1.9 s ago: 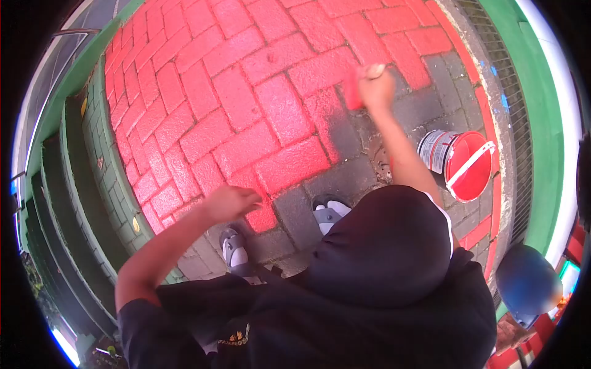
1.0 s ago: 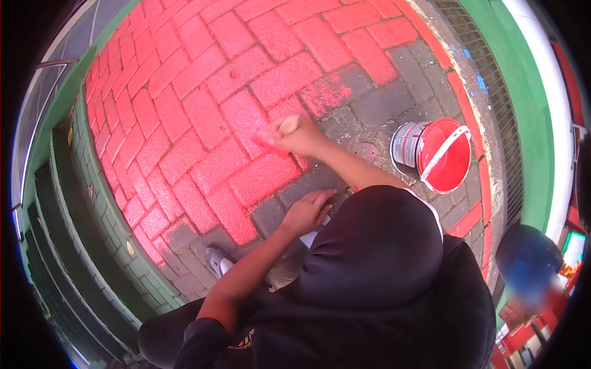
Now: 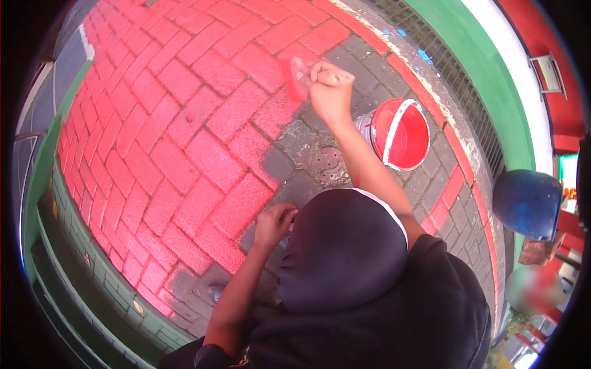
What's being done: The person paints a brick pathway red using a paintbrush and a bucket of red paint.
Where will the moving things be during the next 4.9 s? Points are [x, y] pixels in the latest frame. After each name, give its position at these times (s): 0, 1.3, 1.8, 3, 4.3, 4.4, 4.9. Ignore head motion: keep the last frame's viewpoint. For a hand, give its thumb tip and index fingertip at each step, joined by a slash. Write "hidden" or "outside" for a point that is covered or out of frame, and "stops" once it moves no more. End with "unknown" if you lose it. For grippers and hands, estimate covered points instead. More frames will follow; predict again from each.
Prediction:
wide paintbrush with wooden handle: [305, 77] [427, 144] [340, 96] [299, 74] [271, 121] [248, 141] [234, 150]
left hand: [294, 213]/[292, 207] [301, 213]/[300, 208] [284, 215]/[283, 209] [288, 234]/[285, 222] unknown
right hand: [305, 72]/[319, 83] [430, 139]/[434, 140] [360, 90]/[372, 91] [300, 73]/[301, 78] [270, 123]/[267, 125] [252, 134]/[250, 137] [233, 154]/[228, 153]

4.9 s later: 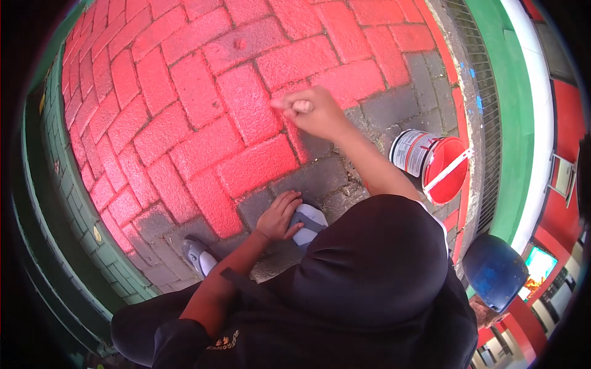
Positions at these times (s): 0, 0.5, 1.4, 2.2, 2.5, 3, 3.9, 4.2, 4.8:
wide paintbrush with wooden handle: [290, 106] [309, 79] [335, 93] [310, 145] [337, 127] [331, 134] [325, 148] [303, 96] [319, 121]
right hand: [287, 110]/[280, 107] [316, 81]/[325, 81] [328, 92]/[333, 100] [315, 155]/[311, 154] [334, 125]/[340, 132] [325, 128]/[334, 134] [329, 155]/[333, 159] [309, 95]/[321, 96] [321, 119]/[333, 115]

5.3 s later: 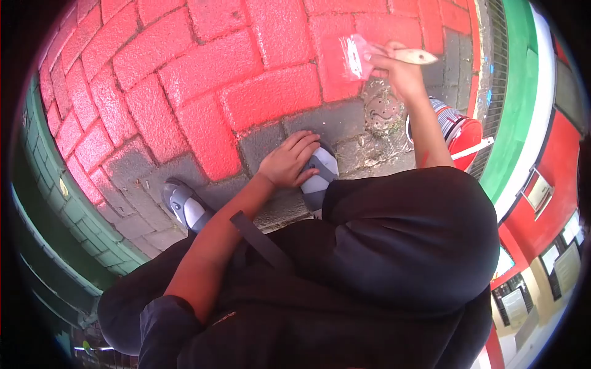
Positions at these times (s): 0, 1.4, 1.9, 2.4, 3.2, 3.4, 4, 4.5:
wide paintbrush with wooden handle: [366, 57] [394, 77] [451, 89] [478, 158] [487, 166] [478, 198] [479, 286] [507, 273]
bucket of red paint: [452, 135] [452, 135] [452, 135] [452, 135] [447, 137] [444, 152] [455, 245] [485, 237]
left hand: [318, 172]/[317, 143] [317, 171]/[317, 145] [334, 122]/[330, 116] [348, 70]/[342, 59] [110, 45]/[110, 34] [68, 280]/[63, 270] outside outside
right hand: [376, 50]/[387, 51] [395, 89]/[392, 88] [448, 89]/[447, 100] [491, 166]/[498, 156] [497, 173]/[495, 167] [488, 205]/[486, 199] [490, 286]/[488, 281] [515, 270]/[514, 268]

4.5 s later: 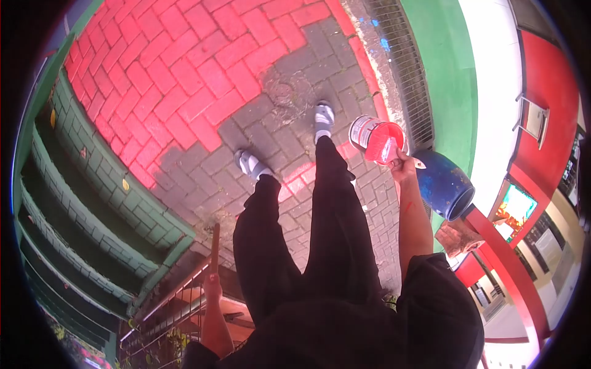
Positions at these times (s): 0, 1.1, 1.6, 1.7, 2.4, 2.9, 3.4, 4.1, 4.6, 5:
wide paintbrush with wooden handle: [390, 151] [407, 64] [421, 70] [418, 67] [410, 68] [402, 57] [284, 59] [257, 82] [325, 40] [290, 44]
bucket of red paint: [375, 137] [399, 63] stops
left hand: [216, 274]/[213, 274] [303, 296]/[296, 299] [280, 271]/[273, 272] [269, 250]/[263, 250] [253, 120]/[252, 116] [259, 128]/[259, 125] [261, 119]/[261, 115] [264, 113]/[265, 109] stops
right hand: [398, 147]/[398, 146] [410, 63]/[409, 62] [424, 67]/[425, 68] [417, 63]/[418, 65] [410, 66]/[412, 67] [410, 60]/[410, 56] [286, 54]/[288, 52] [256, 88]/[254, 86] [326, 36]/[327, 37] [289, 46]/[289, 47]

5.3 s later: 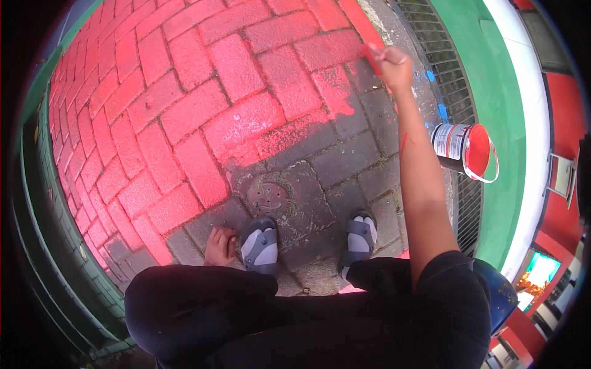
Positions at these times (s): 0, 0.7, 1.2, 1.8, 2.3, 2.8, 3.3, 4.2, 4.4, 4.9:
wide paintbrush with wooden handle: [379, 55] [339, 58] [349, 102] [352, 148] [354, 127] [357, 112] [371, 97] [255, 167] [222, 146] [338, 90]
right hand: [380, 54]/[378, 59] [343, 64]/[350, 64] [360, 100]/[366, 99] [373, 148]/[375, 150] [361, 134]/[369, 137] [356, 110]/[356, 115] [362, 89]/[361, 95] [252, 174]/[252, 172] [218, 147]/[222, 149] [334, 90]/[332, 85]

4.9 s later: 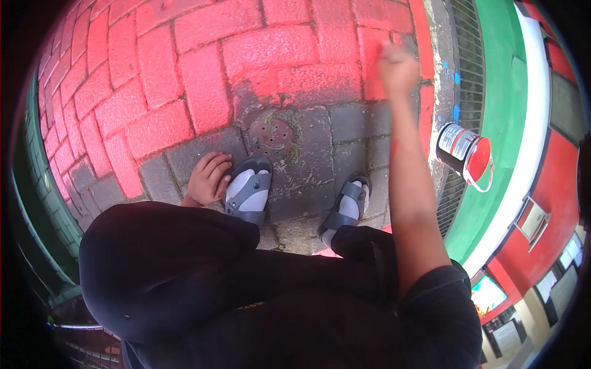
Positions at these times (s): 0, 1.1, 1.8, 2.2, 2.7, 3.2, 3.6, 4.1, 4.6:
wide paintbrush with wooden handle: [388, 52] [347, 68] [338, 126] [340, 100] [311, 93] [317, 93] [258, 98] [379, 83] [400, 75]
right hand: [384, 50]/[383, 45] [338, 76]/[342, 81] [349, 135]/[352, 136] [348, 102]/[352, 107] [313, 90]/[315, 96] [311, 88]/[314, 98] [262, 105]/[260, 99] [380, 86]/[380, 93] [402, 70]/[401, 68]

